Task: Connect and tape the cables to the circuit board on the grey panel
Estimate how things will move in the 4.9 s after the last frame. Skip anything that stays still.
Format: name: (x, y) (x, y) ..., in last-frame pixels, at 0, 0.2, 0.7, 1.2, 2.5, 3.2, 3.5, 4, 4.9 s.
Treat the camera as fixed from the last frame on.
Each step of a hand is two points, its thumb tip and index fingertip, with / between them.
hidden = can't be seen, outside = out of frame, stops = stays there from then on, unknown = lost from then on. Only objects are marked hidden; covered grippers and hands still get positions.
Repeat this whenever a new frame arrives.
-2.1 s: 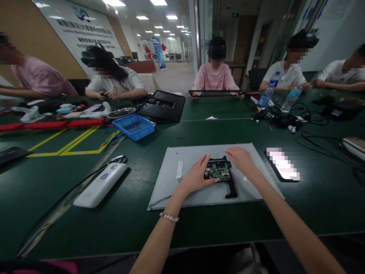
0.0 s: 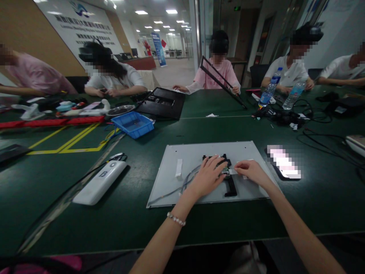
long white tape strip: (179, 167) (179, 167) (179, 167) hidden (189, 181) (190, 183) (190, 183) (187, 177) (181, 170)
left hand: (224, 175)/(229, 165) (230, 182)/(236, 173) (230, 182)/(235, 173) (187, 159)/(189, 150) (184, 171)/(186, 169) (189, 185)/(190, 177) (190, 187)/(191, 176) (190, 193)/(196, 190) (182, 179)/(184, 179)
right hand: (236, 170)/(235, 170) (236, 170)/(234, 170) (236, 171)/(233, 171) (239, 167)/(236, 167) (200, 193)/(192, 183) (191, 227)/(185, 200) (204, 216)/(195, 203) (238, 179)/(231, 173) (221, 159)/(216, 157)

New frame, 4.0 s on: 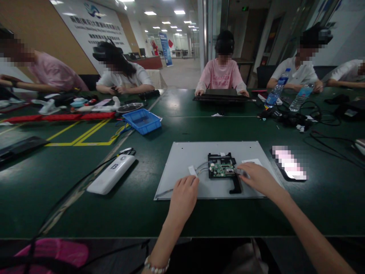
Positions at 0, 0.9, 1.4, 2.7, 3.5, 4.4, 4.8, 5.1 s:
long white tape strip: (193, 172) (187, 165) (187, 165) (189, 171) (189, 162) stops
small white tape piece: (222, 155) (223, 155) hidden (240, 153) stops
left hand: (196, 187)/(201, 184) (188, 174)/(190, 174) (189, 174)/(191, 173) (193, 173)/(190, 160) (195, 173)/(198, 161) (216, 192)/(222, 176) (212, 177)/(211, 150) (211, 177)/(212, 151)
right hand: (242, 176)/(235, 171) (226, 157)/(221, 155) (243, 153)/(239, 153) (244, 156)/(240, 153) (244, 155)/(239, 153) stops

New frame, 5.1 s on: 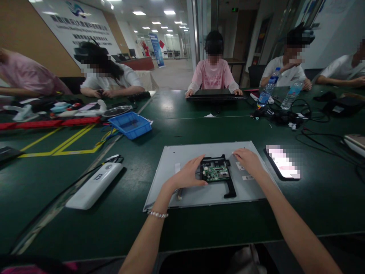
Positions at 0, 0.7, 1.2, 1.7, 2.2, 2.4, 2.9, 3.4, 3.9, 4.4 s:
small white tape piece: (233, 154) (207, 156) stops
small white tape piece: hidden hidden hidden hidden hidden (243, 165) (235, 170) (234, 173) stops
right hand: (237, 155)/(233, 155) (212, 158)/(209, 158) (211, 158)/(210, 159) (211, 157)/(209, 158) (246, 160)/(241, 155) (249, 165)/(244, 161) (240, 169)/(237, 168) (236, 172)/(234, 173) (235, 175)/(232, 175) (237, 168)/(234, 167)

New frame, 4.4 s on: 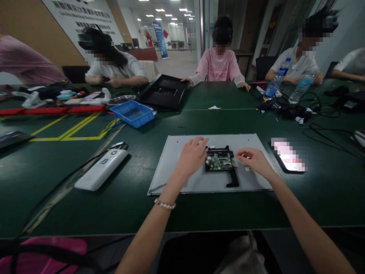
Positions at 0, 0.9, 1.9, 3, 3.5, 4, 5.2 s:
long white tape strip: (182, 156) (186, 157) (194, 170) (192, 164) (192, 164) (183, 163) hidden
small white tape piece: (235, 163) (235, 163) (235, 164) (238, 159) (251, 153) (249, 153) (244, 154)
left hand: (206, 149)/(209, 140) (177, 151)/(179, 149) (197, 177)/(195, 164) (191, 160)/(193, 154) (189, 157)/(194, 157) (181, 153)/(186, 151) (185, 153)/(188, 147)
right hand: (240, 158)/(236, 157) (237, 160)/(233, 160) (242, 157)/(238, 156) (242, 159)/(240, 160) (249, 154)/(247, 152) (248, 154)/(245, 152) (246, 157)/(242, 152)

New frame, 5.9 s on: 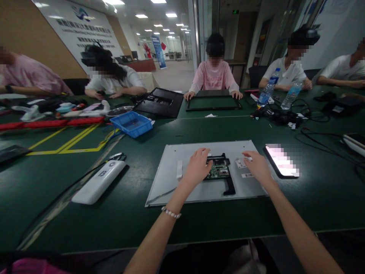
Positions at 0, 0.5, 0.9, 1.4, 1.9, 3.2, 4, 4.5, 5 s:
small white tape piece: (210, 155) (210, 155) (216, 154) (223, 153) (230, 152) (230, 153) (230, 153) (228, 150) (232, 151)
left hand: (210, 161)/(211, 151) (211, 164)/(204, 151) (210, 164)/(205, 151) (211, 163)/(204, 151) (210, 159)/(204, 149) (210, 159)/(204, 149) (211, 163)/(205, 150) (208, 175)/(204, 150) (209, 176)/(204, 150)
right hand: (246, 159)/(242, 153) (225, 159)/(221, 153) (211, 157)/(206, 158) (233, 152)/(228, 153) (231, 155)/(231, 153) (232, 155)/(231, 155) (234, 156)/(231, 156) (230, 152)/(227, 151) (234, 153)/(231, 154)

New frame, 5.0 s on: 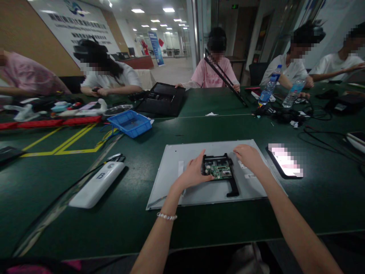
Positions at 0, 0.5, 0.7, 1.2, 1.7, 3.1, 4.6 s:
small white tape piece: (234, 151) (232, 149) (229, 150) (220, 152) (211, 155) stops
left hand: (211, 177)/(206, 150) (210, 182)/(208, 152) (211, 181)/(207, 152) (210, 183)/(206, 152) (215, 179)/(208, 150) (227, 179)/(232, 165) (233, 182)/(236, 174)
right hand: (237, 153)/(234, 154) (233, 150)/(230, 150) (218, 154)/(217, 154) (214, 157)/(212, 158) (233, 155)/(228, 151) (239, 168)/(234, 161) (236, 170)/(235, 170)

